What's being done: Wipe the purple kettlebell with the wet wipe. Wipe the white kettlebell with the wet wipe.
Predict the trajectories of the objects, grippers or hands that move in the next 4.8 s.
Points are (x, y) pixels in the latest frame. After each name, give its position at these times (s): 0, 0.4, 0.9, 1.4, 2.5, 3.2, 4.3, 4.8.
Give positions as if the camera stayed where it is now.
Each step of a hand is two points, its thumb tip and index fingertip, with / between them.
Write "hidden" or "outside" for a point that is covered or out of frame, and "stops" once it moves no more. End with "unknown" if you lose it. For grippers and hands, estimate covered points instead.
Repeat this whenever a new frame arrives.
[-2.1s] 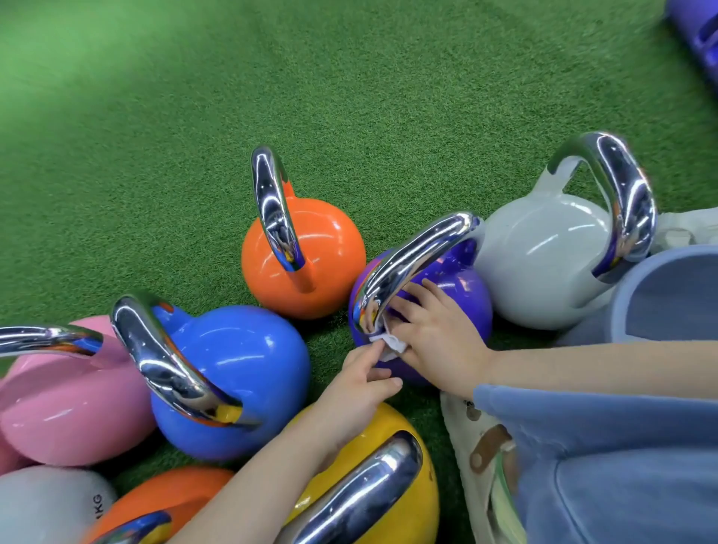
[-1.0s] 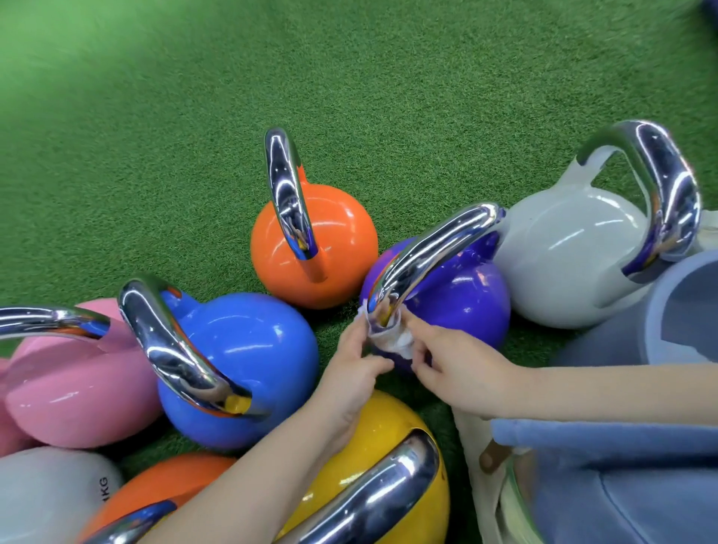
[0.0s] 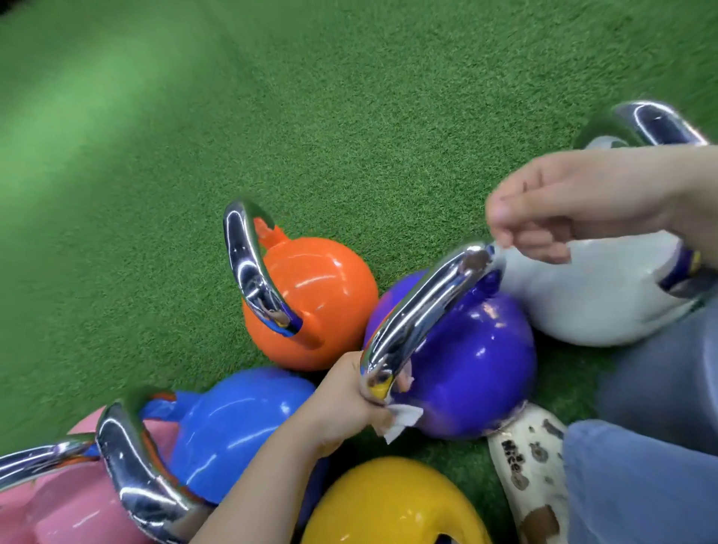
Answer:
white wet wipe: (401, 416) (382, 424) (386, 411) (426, 345) (479, 251) (473, 297) (493, 281) (487, 277)
left hand: (418, 422)/(410, 394) (385, 336)/(402, 346) (352, 309)/(407, 349) (448, 203)/(435, 228) (382, 213)/(391, 224) (396, 214)/(386, 221) stops
right hand: (464, 233)/(506, 248) (419, 223)/(453, 263) (422, 222)/(456, 262) (452, 170)/(444, 208) (444, 243)/(446, 255) (431, 233)/(451, 266) (501, 251)/(489, 284) (465, 280)/(469, 286)

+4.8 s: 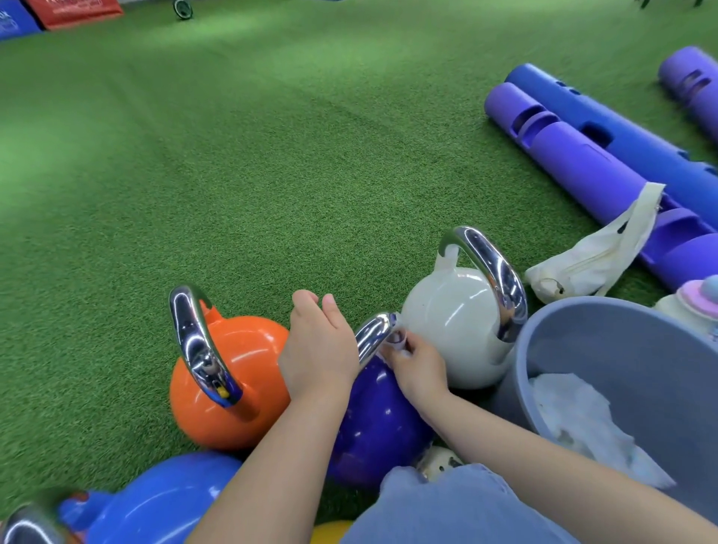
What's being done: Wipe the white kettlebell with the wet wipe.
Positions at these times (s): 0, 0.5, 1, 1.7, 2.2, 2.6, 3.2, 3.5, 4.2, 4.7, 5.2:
white wet wipe: (394, 340) (394, 345) (470, 278) (469, 234) (420, 256) (424, 252) (455, 228) (451, 251) (460, 268) (449, 320) (456, 306)
white kettlebell with chrome handle: (460, 315) (460, 315) (460, 315) (466, 318) (447, 301) (442, 298) (449, 298) (449, 298) (439, 291) stops
left hand: (324, 292)/(318, 302) (323, 292)/(318, 303) (326, 293)/(319, 303) (423, 233)/(421, 231) (375, 239)/(389, 245) (399, 228)/(416, 233) (445, 195)/(441, 224) (456, 203)/(448, 244) (452, 244)/(451, 264) (460, 320)/(448, 292) (483, 295)/(465, 292)
right hand: (378, 343)/(382, 348) (382, 343)/(400, 361) (453, 274)/(479, 293) (456, 237)/(454, 261) (395, 261)/(425, 272) (408, 269)/(428, 264) (441, 252)/(450, 235) (444, 238)/(436, 228) (420, 200)/(416, 192) (447, 202)/(449, 215) (471, 277)/(460, 281)

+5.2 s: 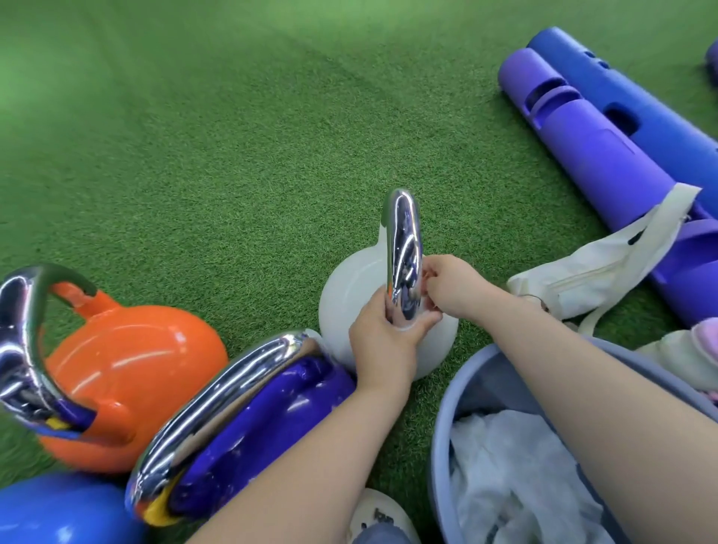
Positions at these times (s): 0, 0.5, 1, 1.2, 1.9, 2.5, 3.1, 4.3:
white wet wipe: (402, 326) (402, 359) (428, 345) (434, 336) (408, 346) (415, 354) (414, 357) (412, 288)
left hand: (440, 315)/(414, 311) (421, 362)/(387, 321) (419, 341)/(387, 343) (420, 322)/(383, 330) (373, 347)/(369, 332) (390, 371)/(380, 345) (414, 333)/(414, 317) (414, 281)/(425, 278)
right hand: (435, 285)/(416, 291) (443, 284)/(419, 287) (440, 283)/(421, 290) (431, 284)/(420, 292) (405, 326)/(412, 282) (405, 351)/(404, 276) (399, 353)/(393, 276) (380, 277)/(413, 200)

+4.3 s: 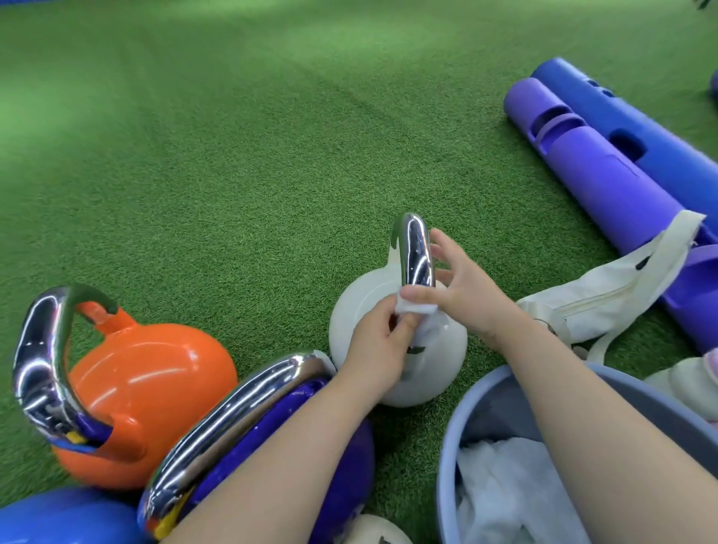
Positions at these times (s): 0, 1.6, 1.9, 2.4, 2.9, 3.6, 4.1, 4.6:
white wet wipe: (416, 311) (444, 249) (453, 245) (452, 228) (484, 234) (421, 257) (448, 251) (473, 245)
white kettlebell with chrome handle: (398, 325) (421, 328) (430, 325) (443, 320) (432, 309) (417, 321) (415, 320) (409, 316)
left hand: (418, 304)/(429, 301) (455, 227)/(448, 241) (455, 224)/(457, 232) (463, 216)/(463, 247) (395, 233)/(410, 237) (428, 310)/(413, 296) (430, 306)/(415, 293) (431, 304)/(415, 292)
right hand: (385, 301)/(417, 226) (413, 294)/(475, 221) (450, 305)/(505, 228) (446, 231)/(419, 255) (480, 229)/(466, 228) (419, 241)/(413, 266) (420, 256)/(415, 268) (484, 215)/(463, 234)

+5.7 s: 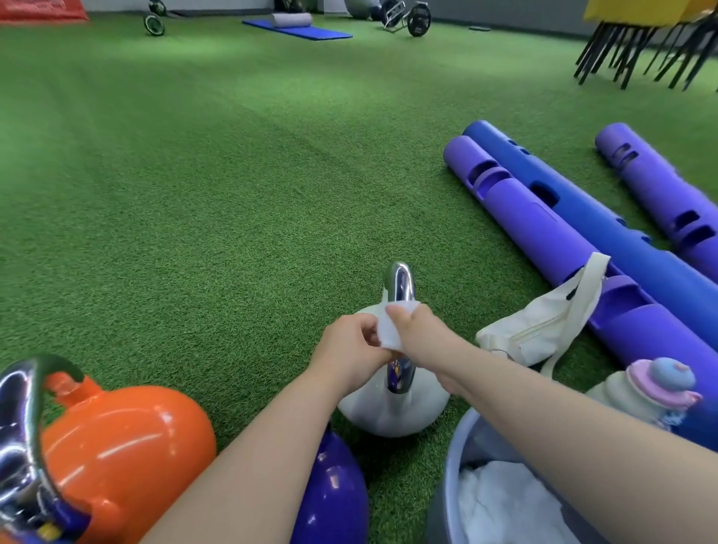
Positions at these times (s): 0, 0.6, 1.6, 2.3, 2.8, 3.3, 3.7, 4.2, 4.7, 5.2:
white wet wipe: (393, 323) (393, 290) hidden (360, 417) (388, 404) (393, 380) (381, 392) (391, 391) (344, 360) hidden
white kettlebell with chrome handle: (395, 363) (394, 363) (385, 358) (380, 360) (378, 362) (383, 359) (387, 360) stops
left hand: (403, 354)/(382, 351) (411, 359)/(396, 344) (345, 345)/(378, 313) (342, 348)/(372, 314) (348, 347)/(372, 315) (323, 321)/(340, 288) (382, 392)/(366, 367) (365, 388)/(367, 383) (301, 333)/(324, 331) (344, 369)/(366, 369)
right hand: (388, 304)/(386, 318) (386, 267)/(386, 285) (352, 375)/(380, 359) (366, 394)/(377, 375) (355, 359)/(363, 335) (374, 368)/(393, 360) (370, 391)/(372, 367) (370, 377)/(360, 372) (364, 395)/(379, 390) (407, 353)/(372, 339)

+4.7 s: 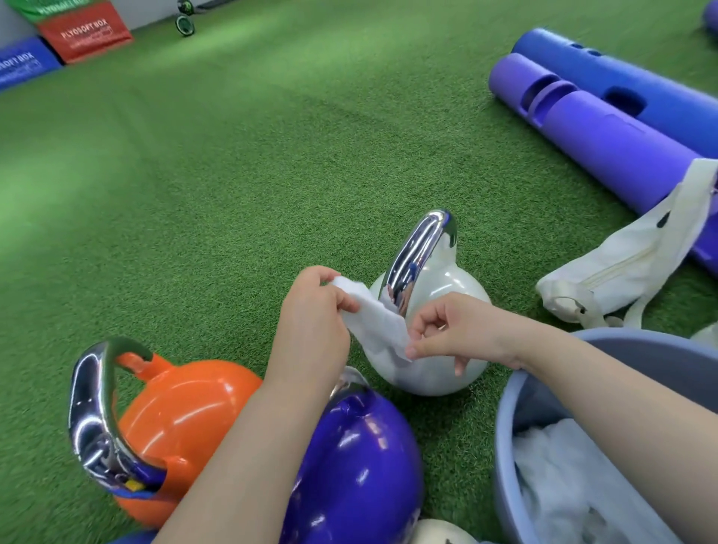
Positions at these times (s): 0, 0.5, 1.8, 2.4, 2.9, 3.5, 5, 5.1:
white wet wipe: (374, 321) hidden (449, 373) (441, 323) (448, 378) (446, 330) (438, 335) (442, 309)
white kettlebell with chrome handle: (430, 317) (427, 321) (428, 330) stops
left hand: (326, 297)/(352, 294) (380, 331)/(402, 329) (466, 382)/(452, 377) (468, 315)/(457, 321) (457, 393)/(461, 366) (460, 309)/(449, 322) (475, 320)/(445, 302) (474, 294)/(438, 289)
right hand: (399, 355)/(414, 349) (449, 308)/(410, 297) (463, 311)/(436, 307) (464, 330)/(461, 331) (462, 334)/(459, 332) (468, 306)/(459, 331) (487, 301)/(456, 290) (480, 291)/(453, 276)

